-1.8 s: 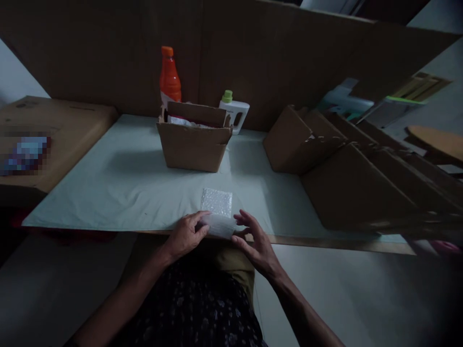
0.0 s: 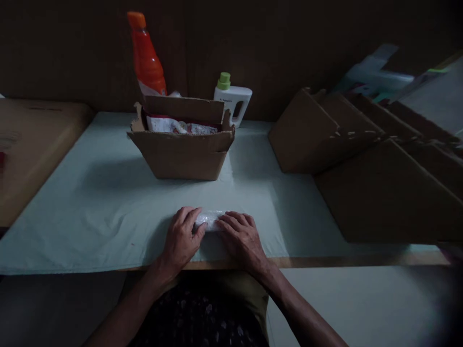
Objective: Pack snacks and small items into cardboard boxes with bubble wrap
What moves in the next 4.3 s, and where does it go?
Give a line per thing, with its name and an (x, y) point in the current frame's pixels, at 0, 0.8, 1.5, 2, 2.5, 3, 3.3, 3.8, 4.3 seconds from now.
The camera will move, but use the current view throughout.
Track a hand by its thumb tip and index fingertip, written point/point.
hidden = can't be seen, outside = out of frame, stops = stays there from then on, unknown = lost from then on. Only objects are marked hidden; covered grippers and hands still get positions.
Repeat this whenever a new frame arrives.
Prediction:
small bubble wrap sheet: (210, 221) (214, 233) hidden hidden hidden (127, 162) stops
cardboard box with white snack packets: (184, 143) (184, 143) (190, 146) (191, 144) (193, 144) (127, 161) (114, 158) (120, 150) (120, 153)
left hand: (200, 222)/(202, 212) (207, 229)/(207, 210) (154, 157)/(170, 150) (154, 152)/(164, 141) (153, 166)/(136, 144) (124, 211)/(108, 197) (116, 208)/(66, 194) (25, 184)/outside unknown
right hand: (220, 229)/(216, 223) (220, 241)/(215, 240) (200, 122)/(197, 124) (184, 140)/(185, 140) (230, 164)/(232, 155) (162, 163)/(162, 152) (147, 161)/(148, 147) (142, 162)/(146, 143) (142, 162)/(147, 144)

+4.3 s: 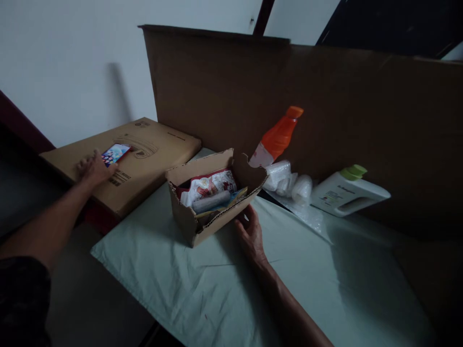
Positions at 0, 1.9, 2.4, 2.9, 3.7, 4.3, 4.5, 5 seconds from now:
cardboard box with white snack packets: (216, 198) (186, 145) (184, 128) (185, 131) stops
right hand: (235, 219)/(242, 201) (234, 221)/(240, 206) (236, 222)/(238, 209) (233, 224)/(234, 208) outside outside unknown

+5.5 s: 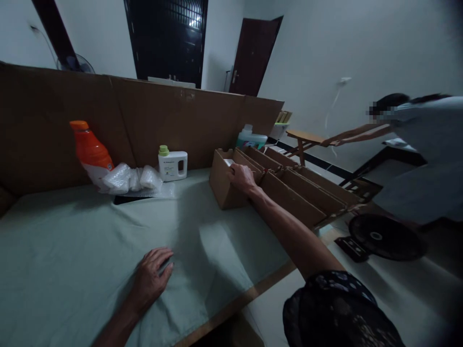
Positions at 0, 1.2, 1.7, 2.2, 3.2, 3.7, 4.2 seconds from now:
cardboard box with white carton: (233, 179) (184, 227) (180, 232) (171, 200) (172, 201) (153, 207) (153, 207)
long bubble wrap sheet: (117, 178) (117, 178) (117, 178) (117, 178) (67, 220) (108, 287) (129, 301)
left hand: (170, 261)/(175, 255) (153, 252)/(154, 246) (138, 308)/(117, 266) (143, 227)/(140, 207) (59, 230)/(65, 228) (90, 307)/(103, 294) (135, 294)/(138, 263)
right hand: (229, 173)/(229, 173) (199, 298)/(186, 268) (204, 244)/(205, 228) (185, 228)/(189, 217) (191, 227)/(191, 221) (188, 249)/(186, 238) (157, 263)/(160, 264)

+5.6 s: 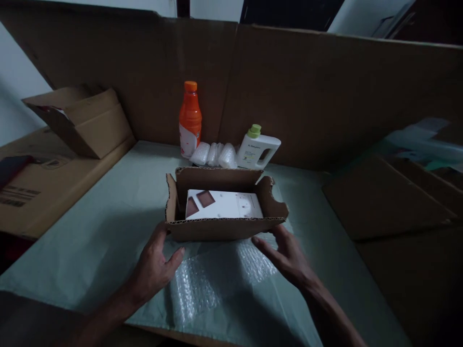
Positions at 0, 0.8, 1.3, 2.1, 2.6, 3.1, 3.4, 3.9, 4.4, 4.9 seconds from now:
cardboard box with white carton: (223, 207) (212, 201) (207, 204) (201, 195) stops
long bubble wrap sheet: (221, 275) (221, 275) (221, 275) (221, 275) (262, 299) (265, 288) (281, 304) (269, 278) (280, 294) (281, 302)
left hand: (179, 245)/(175, 222) (189, 296)/(196, 253) (170, 205)/(164, 183) (171, 253)/(169, 226) (222, 313)/(228, 290) (240, 332)/(238, 301) (237, 325)/(233, 285) (232, 304)/(248, 296) (241, 303)/(250, 300) (238, 316)/(249, 302)
right hand: (257, 233)/(257, 220) (234, 197)/(225, 195) (239, 264)/(241, 237) (272, 231)/(273, 219) (263, 212)/(261, 209) outside/(277, 293) (265, 313)/(259, 286) (263, 294)/(264, 275) (269, 322)/(262, 305) (264, 326)/(257, 313)

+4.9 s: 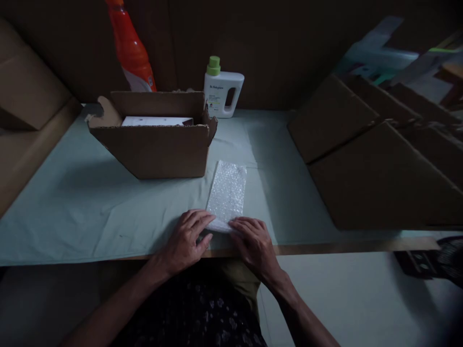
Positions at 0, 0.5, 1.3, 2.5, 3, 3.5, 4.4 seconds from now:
cardboard box with white carton: (156, 137) (156, 137) (156, 137) (156, 137) (156, 137) (156, 137) (172, 138)
long bubble wrap sheet: (226, 198) (224, 198) (218, 214) (218, 174) (208, 108) (203, 112) (195, 118)
left hand: (211, 230)/(217, 218) (214, 225)/(218, 213) (208, 217)/(209, 205) (169, 201)/(177, 183) (177, 186)/(185, 184) (179, 189)/(187, 186) (145, 163)/(133, 145)
right hand: (232, 231)/(226, 225) (232, 227)/(226, 220) (226, 230)/(221, 215) (234, 168)/(233, 157) (214, 95)/(220, 96) (194, 117)/(199, 116) (196, 153)/(201, 142)

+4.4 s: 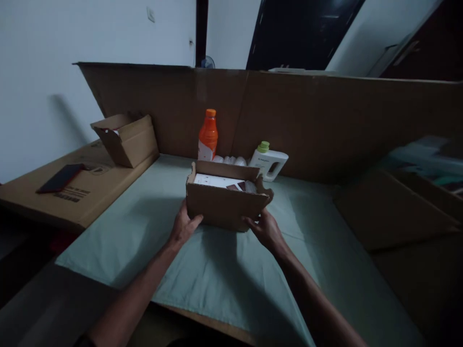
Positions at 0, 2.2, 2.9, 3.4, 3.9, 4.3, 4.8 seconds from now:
cardboard box with white carton: (227, 198) (116, 167) stops
cardboard box with red snack packets: (423, 280) (423, 280) (423, 280) (423, 280) (348, 268) (286, 259) (251, 241)
left hand: (201, 213)/(194, 195) (126, 218)/(110, 199) (228, 225)/(230, 218) (228, 226)/(230, 221) (229, 219)/(228, 213) (215, 258)/(209, 217) (216, 265)/(218, 246)
right hand: (246, 216)/(249, 206) (189, 216)/(188, 216) unknown

